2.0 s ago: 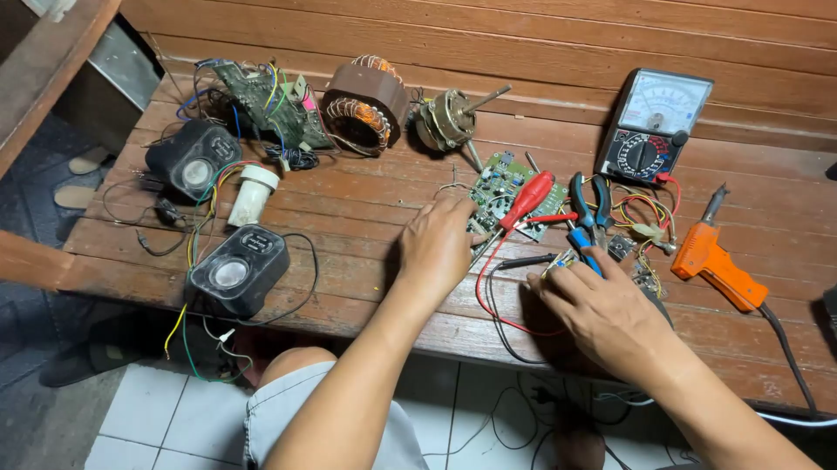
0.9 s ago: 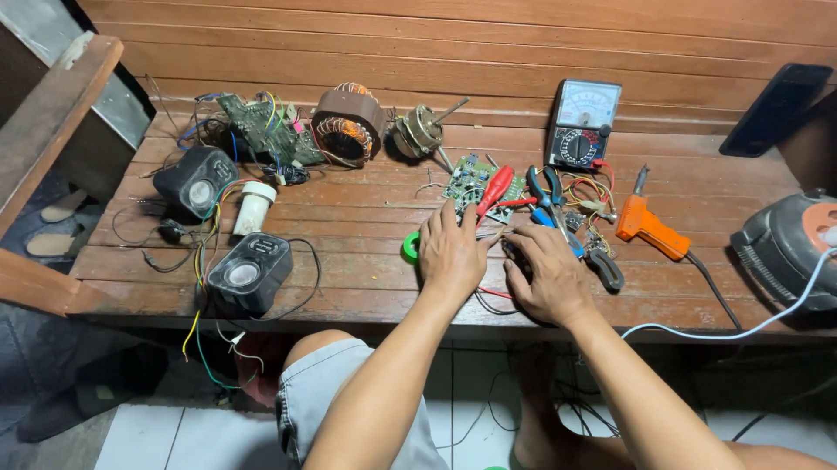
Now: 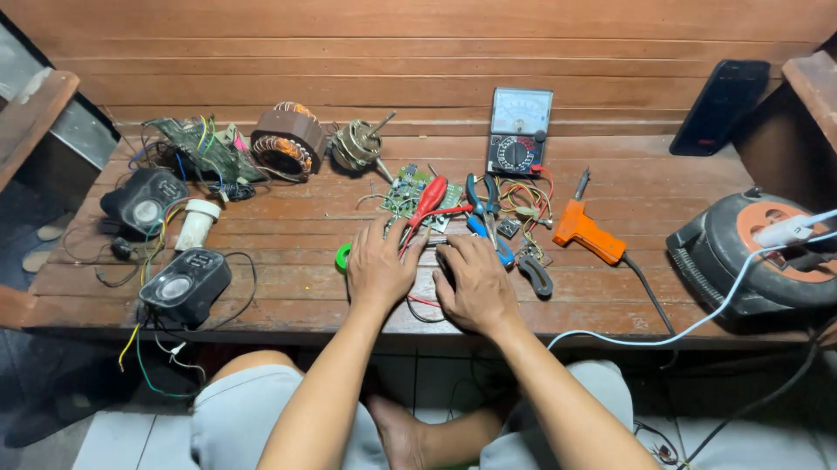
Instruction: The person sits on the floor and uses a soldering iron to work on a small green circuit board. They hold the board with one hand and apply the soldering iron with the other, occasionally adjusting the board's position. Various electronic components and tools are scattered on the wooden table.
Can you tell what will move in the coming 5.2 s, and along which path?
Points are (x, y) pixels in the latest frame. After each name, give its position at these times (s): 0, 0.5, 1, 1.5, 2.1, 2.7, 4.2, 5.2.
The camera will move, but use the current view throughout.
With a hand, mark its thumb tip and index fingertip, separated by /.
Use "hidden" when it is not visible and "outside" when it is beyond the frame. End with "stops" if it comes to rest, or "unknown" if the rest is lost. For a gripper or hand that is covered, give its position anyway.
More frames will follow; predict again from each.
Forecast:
small brown circuit board with wires: (530, 252) (530, 252) (530, 252) (530, 252) (530, 252) (530, 252) (530, 252) (554, 222)
left hand: (421, 246)/(406, 222) (419, 248)/(404, 223) (425, 241)/(407, 217) (428, 235)/(411, 218) (423, 241)/(408, 218) (456, 236)/(446, 208) (435, 244)/(434, 220) (456, 245)/(436, 218)
right hand: (434, 271)/(438, 250) (433, 272)/(436, 250) (429, 265)/(434, 244) (429, 263)/(433, 243) (431, 262)/(432, 245) (447, 249)/(445, 241) (540, 260)/(548, 240) (566, 223)/(585, 207)

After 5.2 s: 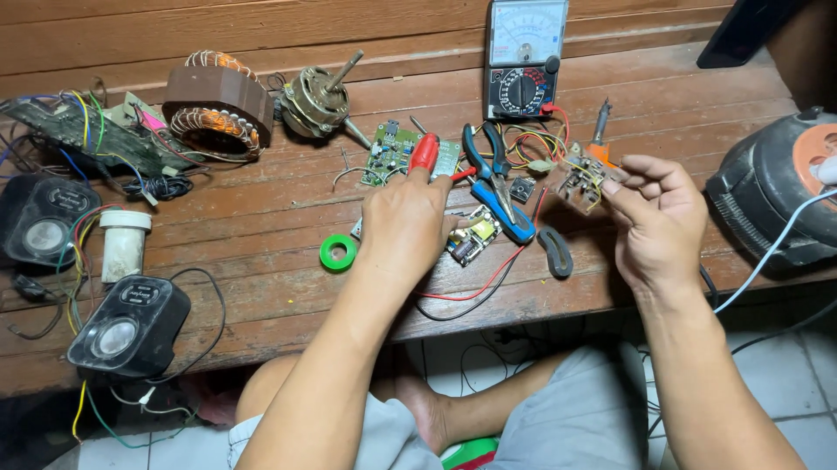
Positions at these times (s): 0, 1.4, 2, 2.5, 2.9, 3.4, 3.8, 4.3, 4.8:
orange soldering iron: (599, 151) (599, 151) (595, 171) (596, 170) (627, 157) (655, 195) (599, 266) (596, 274) (605, 269)
small green circuit board with yellow transformer: (473, 236) (473, 236) (473, 236) (473, 236) (484, 225) (477, 181) (462, 190) (462, 203) (460, 202)
small brown circuit board with wires: (585, 181) (515, 142) stops
left hand: (465, 225)/(436, 195) (455, 223)/(435, 193) (398, 212)/(400, 192) (477, 263)/(465, 227) (484, 247)/(464, 221) (452, 163)/(477, 159) (428, 173)/(460, 172) (418, 172)/(457, 186) (417, 169)/(449, 166)
right hand: (605, 186)/(629, 162) (580, 180)/(593, 159) (591, 214)/(617, 171) (604, 193)/(623, 157) (627, 190)/(656, 148) (620, 217)/(642, 196) (588, 277)/(562, 270) (569, 280)/(564, 282) (584, 277)/(570, 272)

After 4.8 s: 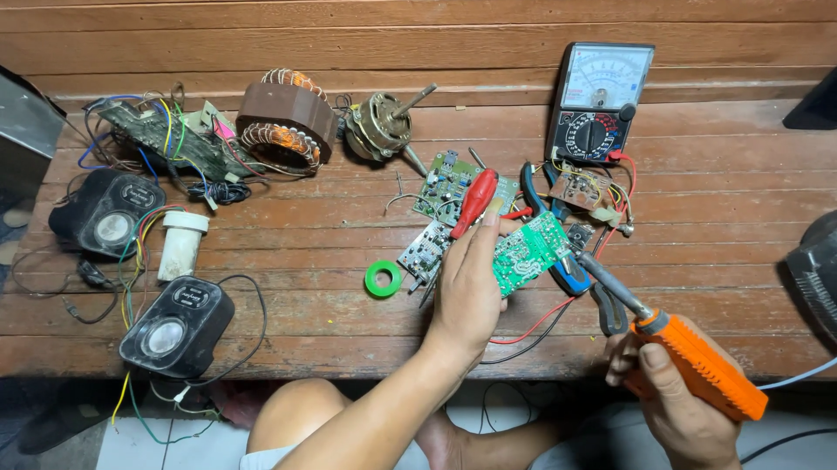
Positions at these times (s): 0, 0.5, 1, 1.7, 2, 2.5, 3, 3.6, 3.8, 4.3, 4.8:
orange soldering iron: (679, 346) (740, 339) (775, 290) (683, 338) (668, 341) (661, 353) (653, 348) (651, 348) (660, 352) (656, 348) (650, 346)
left hand: (489, 215)/(517, 212) (485, 212)/(522, 230) (483, 210)/(517, 226) (488, 214)/(518, 202) (500, 207)/(530, 227) (497, 210)/(529, 227) (499, 208)/(527, 231) (499, 209)/(525, 227) (500, 208)/(528, 228) (500, 211)/(530, 226) (500, 211)/(528, 238)
right hand: (651, 348)/(633, 338) (728, 332)/(682, 345) (745, 271)/(748, 306) (664, 341)/(636, 365) (639, 345)/(620, 368) (626, 351)/(609, 342) (622, 351)/(604, 347) (620, 352)/(599, 343) (629, 354)/(618, 374) (624, 349)/(607, 347) (617, 350)/(598, 342)

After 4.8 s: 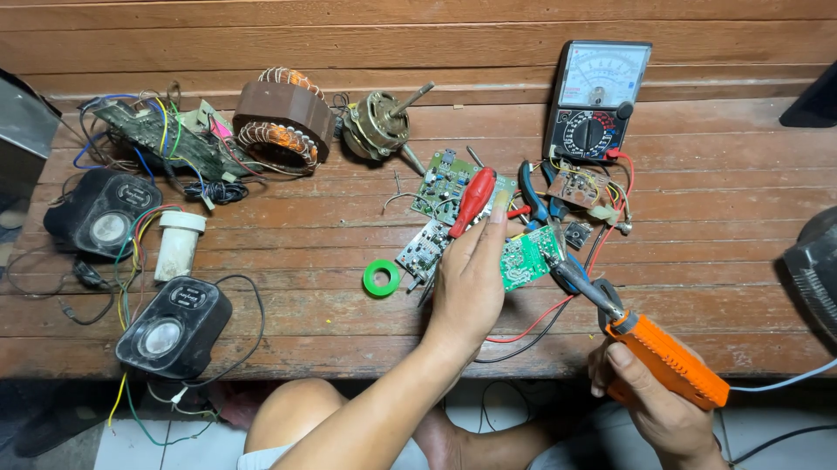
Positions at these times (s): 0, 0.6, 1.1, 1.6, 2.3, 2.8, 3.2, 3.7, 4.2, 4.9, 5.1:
orange soldering iron: (649, 343) (641, 346) (658, 347) (653, 341) (656, 341) (656, 339) (648, 366) (638, 370) (624, 372) (642, 374) (635, 373)
right hand: (616, 348)/(597, 340) (607, 349)/(594, 368) (628, 350)/(596, 328) (622, 347)/(597, 343) (627, 346)/(608, 369) (627, 345)/(607, 349) (606, 356)/(614, 350) (601, 357)/(614, 360) (603, 350)/(616, 354) (602, 356)/(619, 344) (596, 352)/(611, 349)

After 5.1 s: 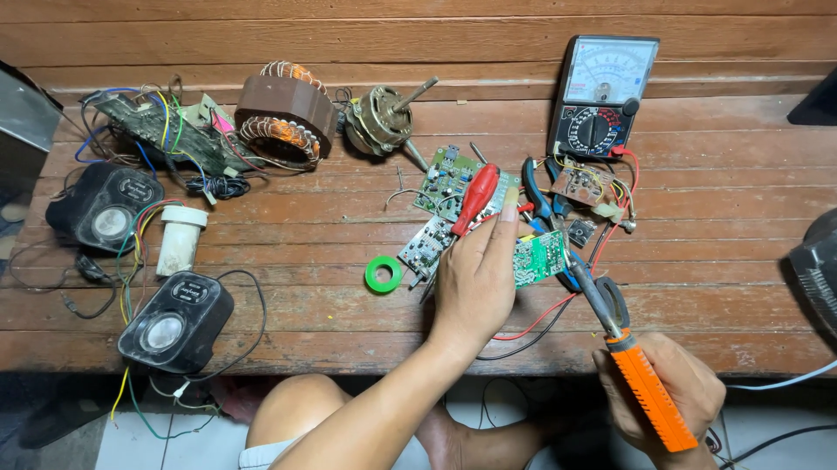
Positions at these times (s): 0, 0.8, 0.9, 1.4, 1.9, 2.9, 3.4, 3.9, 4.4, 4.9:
orange soldering iron: (640, 373) (629, 374) (628, 374) (627, 379) (634, 392) (611, 391) (619, 381) (612, 375) (604, 375) (649, 383)
small green circuit board with yellow transformer: (536, 258) (538, 260) (537, 261) (539, 265) (527, 250) (524, 248) (531, 254) (529, 255) (528, 256) (521, 247)
left hand: (508, 205)/(535, 240) (512, 206)/(539, 243) (510, 207)/(539, 242) (511, 209)/(542, 246) (495, 194)/(528, 232) (487, 197)/(522, 225) (498, 201)/(531, 234) (495, 203)/(530, 231) (492, 205)/(528, 234) (481, 197)/(518, 231)
right hand: (600, 353)/(615, 349) (591, 356)/(606, 352) (592, 356)/(606, 352) (598, 359)/(609, 355) (598, 364)/(611, 364) (590, 366)/(592, 365) (592, 356)/(606, 355) (590, 358)/(600, 352) (591, 362)/(594, 348) (605, 358)/(619, 354)

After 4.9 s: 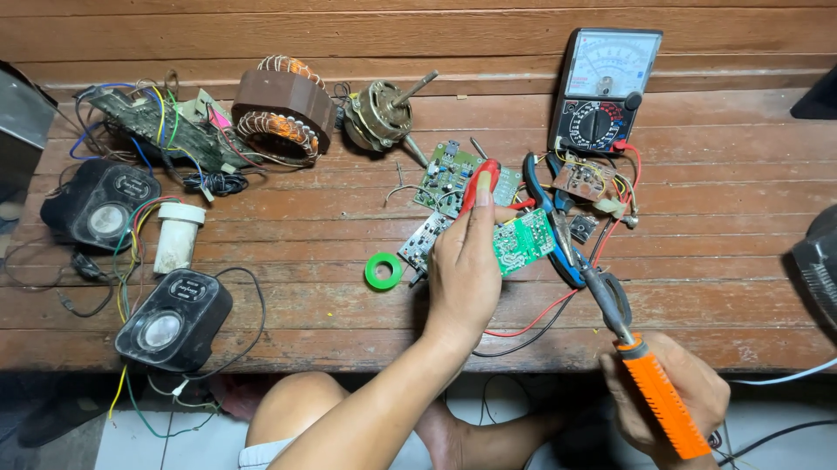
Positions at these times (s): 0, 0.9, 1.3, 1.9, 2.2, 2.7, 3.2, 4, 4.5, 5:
orange soldering iron: (650, 377) (649, 339) (647, 336) (643, 327) (643, 327) (619, 385) (602, 385) stops
small green circuit board with yellow transformer: (522, 242) (511, 232) (519, 236) (525, 234) (524, 236) (530, 245) (538, 256) stops
left hand: (481, 191)/(518, 226) (468, 184)/(507, 215) (484, 186)/(517, 225) (500, 195)/(503, 172) (501, 197)/(507, 173) (507, 197)/(523, 239) (518, 208)/(529, 247) (521, 206)/(519, 259) (520, 207)/(507, 261) (519, 209)/(500, 261)
right hand: (606, 353)/(620, 349) (637, 344)/(613, 367) (639, 339)/(617, 363) (644, 334)/(621, 355) (643, 334)/(618, 355) (589, 375)/(608, 365) (597, 361)/(599, 364) stops

